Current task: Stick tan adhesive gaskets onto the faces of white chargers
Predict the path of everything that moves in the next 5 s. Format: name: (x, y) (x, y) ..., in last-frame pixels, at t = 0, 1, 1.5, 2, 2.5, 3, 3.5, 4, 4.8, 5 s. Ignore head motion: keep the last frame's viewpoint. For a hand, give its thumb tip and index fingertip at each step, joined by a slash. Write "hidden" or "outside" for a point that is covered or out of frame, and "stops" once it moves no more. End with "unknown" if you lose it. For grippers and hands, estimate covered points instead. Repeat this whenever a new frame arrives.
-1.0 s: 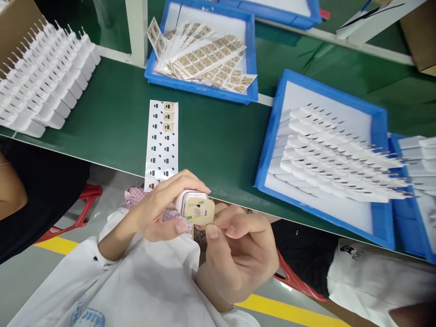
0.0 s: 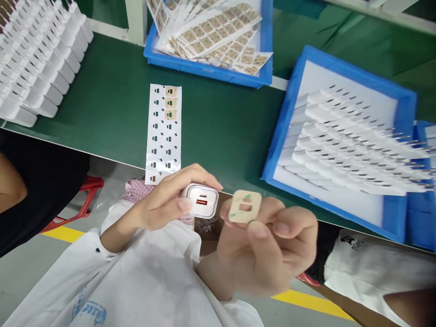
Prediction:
white charger: (201, 200) (199, 183) (193, 175) (200, 182) (191, 166) (200, 174) (198, 182) (211, 183) (239, 199) (230, 193)
tan adhesive gasket: (245, 207) (264, 177) (219, 140) (214, 136) (235, 129) (270, 139) (274, 150) (290, 157) (278, 155) (273, 160)
left hand: (197, 206)/(220, 194) (202, 206)/(214, 173) (209, 192)/(196, 157) (211, 195)/(210, 164) (184, 176)/(185, 151) (174, 180)/(175, 154) (194, 192)/(183, 160) (218, 207)/(204, 151) (243, 226)/(247, 168) (244, 218)/(248, 176)
right hand: (248, 214)/(269, 235) (257, 186)/(266, 208) (217, 150)/(223, 161) (216, 143)/(221, 154) (232, 142)/(235, 155) (262, 152)/(260, 173) (269, 163)/(260, 182) (280, 169)/(270, 189) (266, 161)/(261, 171) unknown

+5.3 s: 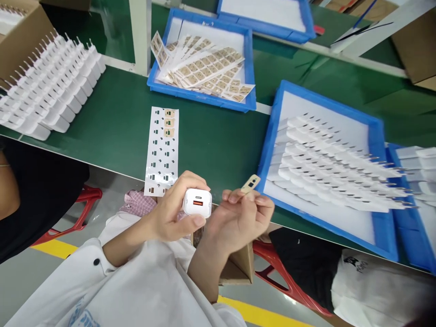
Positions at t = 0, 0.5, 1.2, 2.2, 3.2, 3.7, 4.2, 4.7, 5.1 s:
tan adhesive gasket: (251, 183) (206, 213) (200, 209) (203, 209) (200, 207) (197, 204) (195, 201) (205, 205) (201, 207)
left hand: (208, 223)/(212, 195) (197, 222)/(213, 199) (202, 223)/(211, 198) (205, 223)/(212, 199) (207, 222)/(209, 198) (206, 218)/(208, 198) (191, 210)/(203, 197) (189, 237)/(212, 200) (182, 232)/(210, 197)
right hand: (244, 190)/(253, 202) (213, 218)/(230, 226) (212, 216)/(223, 230) (213, 216)/(226, 233) (209, 214)/(222, 233) (201, 212)/(213, 227) unknown

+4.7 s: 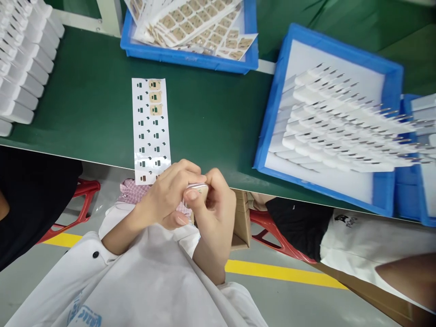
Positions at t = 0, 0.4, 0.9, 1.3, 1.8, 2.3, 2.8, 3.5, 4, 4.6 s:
white charger: (196, 192) (196, 194) (194, 188) (188, 186) (198, 197) (198, 197) (198, 201) (193, 197) stops
tan adhesive gasket: (200, 193) (196, 194) (195, 189) (189, 186) (198, 198) (199, 197) (198, 202) (194, 198) stops
left hand: (182, 234)/(208, 185) (174, 228)/(206, 181) (198, 198)/(207, 182) (187, 166)/(201, 185) (189, 178)/(200, 201) (203, 178)/(205, 198) (196, 176)/(193, 201) (187, 171)/(196, 202) (185, 169)/(196, 201) (185, 173)/(194, 203)
right hand: (185, 184)/(209, 202) (208, 173)/(211, 197) (213, 181)/(207, 195) (189, 200)/(194, 201) (200, 209)/(192, 211) (196, 209)/(187, 210) (199, 207)/(198, 217) (191, 210)/(184, 214) stops

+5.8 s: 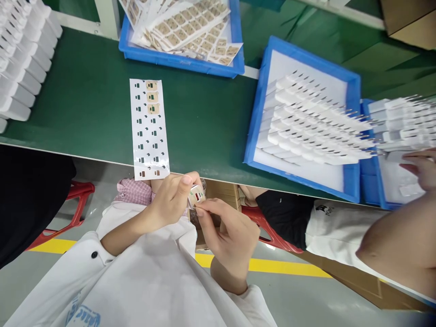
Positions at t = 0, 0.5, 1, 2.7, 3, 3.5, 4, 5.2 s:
white charger: (196, 195) (193, 200) (201, 184) hidden hidden hidden hidden hidden
tan adhesive gasket: (197, 196) (234, 174) hidden hidden hidden hidden hidden hidden
white gasket backing sheet: (150, 129) (150, 129) (150, 129) (152, 128) (149, 135) (156, 151) (156, 154) (152, 123)
tan adhesive gasket: (153, 109) (153, 109) (153, 109) (153, 109) (153, 109) hidden hidden (157, 128)
left hand: (188, 171)/(196, 198) (181, 179)/(196, 199) (177, 171)/(208, 178) (165, 149)/(166, 146) (134, 124)/(134, 106) (144, 127)/(145, 108) (143, 127)/(147, 114) (21, 125)/outside
right hand: (199, 205)/(193, 209) (244, 183)/(236, 186) (214, 199)/(209, 206) (383, 152)/(373, 144) (196, 151)/(185, 147) (150, 122)/(145, 110) (151, 117)/(148, 118) (155, 132)/(159, 141)

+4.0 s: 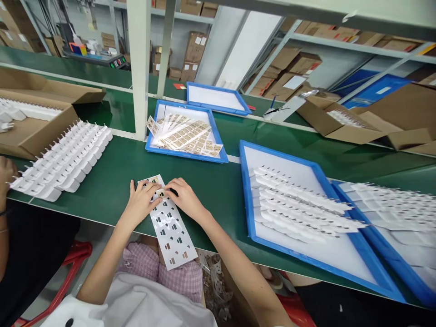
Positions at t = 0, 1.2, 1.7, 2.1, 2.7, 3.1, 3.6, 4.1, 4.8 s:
white gasket backing sheet: (168, 223) (169, 200) stops
tan adhesive gasket: hidden (172, 204) (178, 215) (198, 235) (245, 259) (273, 250) (265, 250) (214, 279) (212, 272)
white charger: hidden (65, 192) (71, 194) (159, 219) (201, 254) (226, 271) (210, 267) stops
left hand: (158, 197)/(162, 187) (71, 193)/(62, 186) (81, 192)/(64, 190) (157, 228)/(154, 210) (227, 272)/(207, 246) (236, 284)/(233, 260) (227, 292)/(219, 257) (205, 286)/(219, 259) (210, 277)/(223, 263)
right hand: (165, 190)/(163, 191) (171, 211)/(172, 215) (178, 224)/(179, 229) (204, 244)/(205, 262) (245, 264)/(241, 289) (268, 258)/(266, 279) (261, 257)/(259, 281) (220, 284)/(225, 302) (219, 278)/(224, 297)

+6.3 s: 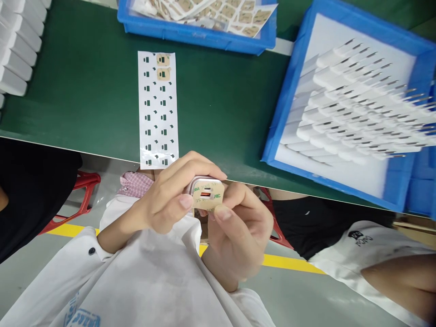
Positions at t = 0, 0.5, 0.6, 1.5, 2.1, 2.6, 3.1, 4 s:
white gasket backing sheet: (158, 110) (158, 110) (158, 110) (158, 110) (158, 110) (158, 110) (158, 110) (161, 129)
tan adhesive gasket: (207, 193) (201, 184) (203, 183) (190, 168) (211, 186) hidden hidden hidden
white charger: (202, 189) (197, 183) (200, 182) (189, 167) (210, 183) outside hidden hidden
left hand: (208, 206)/(230, 187) (205, 180)/(216, 178) (202, 178)/(215, 178) (168, 176)/(185, 142) (215, 178)/(227, 174) (185, 147)/(191, 138) (140, 118)/(144, 112) (156, 82)/(158, 70)
right hand: (217, 201)/(219, 219) (200, 195)/(207, 211) (201, 191)/(211, 210) (202, 152)/(196, 178) (231, 168)/(196, 169) outside unknown

